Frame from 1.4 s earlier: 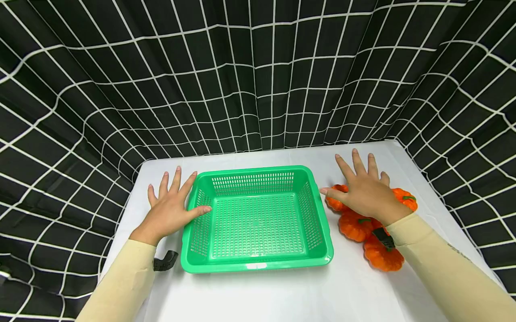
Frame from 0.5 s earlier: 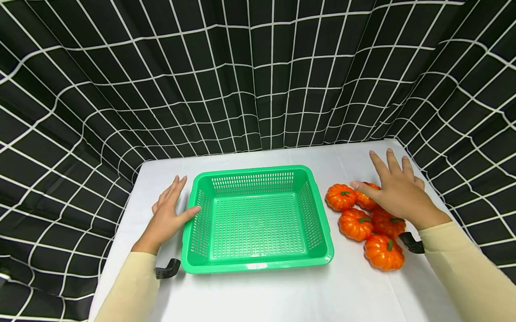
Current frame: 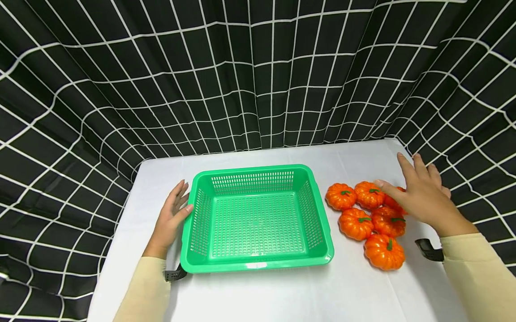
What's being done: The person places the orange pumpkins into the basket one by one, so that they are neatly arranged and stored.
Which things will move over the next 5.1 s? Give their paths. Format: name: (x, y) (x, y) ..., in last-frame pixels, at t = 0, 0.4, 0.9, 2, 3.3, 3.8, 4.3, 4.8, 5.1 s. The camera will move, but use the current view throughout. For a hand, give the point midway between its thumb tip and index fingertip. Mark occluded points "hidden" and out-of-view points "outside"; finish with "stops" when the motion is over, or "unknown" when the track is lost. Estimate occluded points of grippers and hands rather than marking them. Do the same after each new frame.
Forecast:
small orange pumpkin: (396, 200) (396, 200) (396, 200) (396, 200) (398, 199) (402, 200) (404, 201) (410, 198) (411, 196)
right hand: (396, 167) (413, 170) (426, 174) (423, 187) (405, 194) (406, 195) (407, 194) (414, 193) (417, 191)

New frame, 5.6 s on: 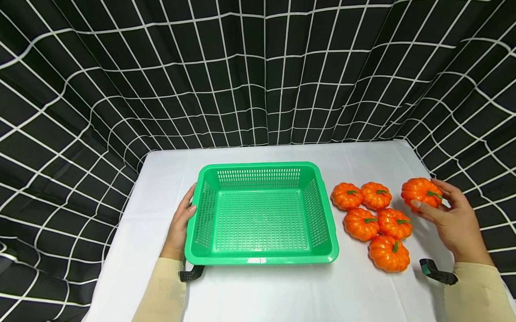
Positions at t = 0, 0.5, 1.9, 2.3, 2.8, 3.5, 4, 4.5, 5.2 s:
small orange pumpkin: (421, 194) (421, 190) (388, 184) (377, 185) (361, 187) (338, 191) (319, 193) (303, 189) (286, 187)
right hand: (425, 191) (426, 187) (397, 179) (387, 179) (371, 181) (347, 184) (325, 187) (309, 184) (293, 183)

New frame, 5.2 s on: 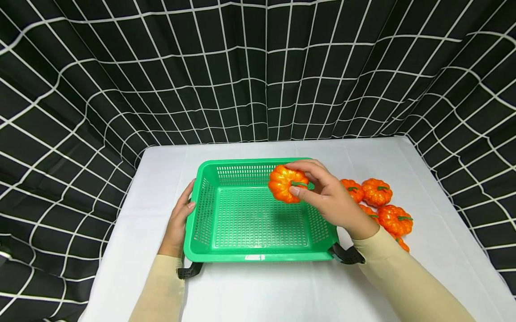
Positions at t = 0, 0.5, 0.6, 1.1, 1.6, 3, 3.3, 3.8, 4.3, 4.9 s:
small orange pumpkin: (288, 183) (273, 184) (269, 184) (255, 184) (239, 181) (225, 183) (226, 191) stops
right hand: (294, 180) (278, 180) (274, 180) (257, 180) (242, 175) (224, 175) (225, 184) (227, 189) stops

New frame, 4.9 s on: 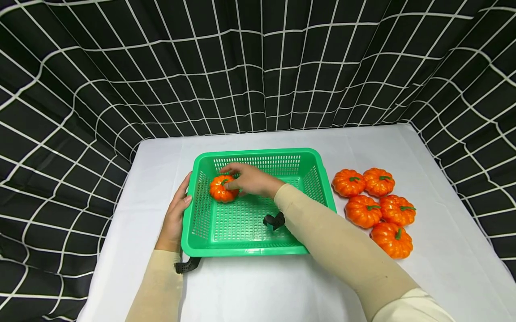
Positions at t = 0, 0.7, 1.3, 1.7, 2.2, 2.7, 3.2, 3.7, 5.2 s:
right hand: (227, 179) (229, 162) (232, 150) (234, 149) (238, 148) (250, 143) (267, 136) (288, 129) (367, 124)

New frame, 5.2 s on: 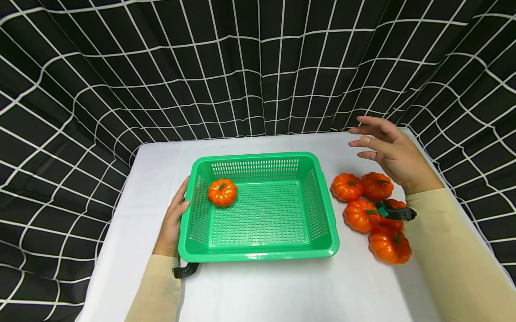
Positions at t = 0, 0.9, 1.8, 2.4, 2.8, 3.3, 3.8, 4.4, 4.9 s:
small orange pumpkin: (377, 186) (377, 186) (377, 186) (377, 187) (376, 186) (380, 185) (385, 180) (389, 177) (389, 173)
right hand: (364, 128) (391, 137) (392, 165) (382, 178) (378, 178) (382, 177) (389, 172) (393, 167) (394, 164)

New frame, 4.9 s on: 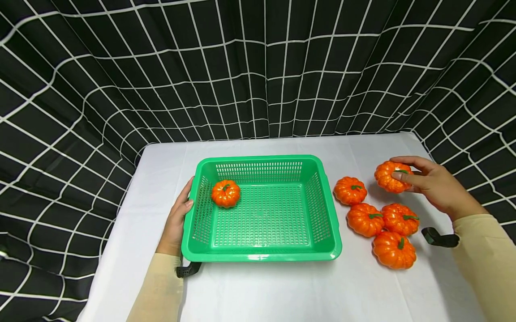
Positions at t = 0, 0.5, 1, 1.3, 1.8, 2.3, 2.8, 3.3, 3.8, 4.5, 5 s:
small orange pumpkin: (393, 176) (390, 174) (379, 173) (372, 175) (363, 177) (355, 179) (342, 184) (325, 188) (316, 185) (296, 190) (279, 197)
right hand: (398, 168) (396, 165) (384, 165) (376, 166) (367, 167) (358, 169) (344, 173) (326, 181) (319, 178) (298, 184) (280, 193)

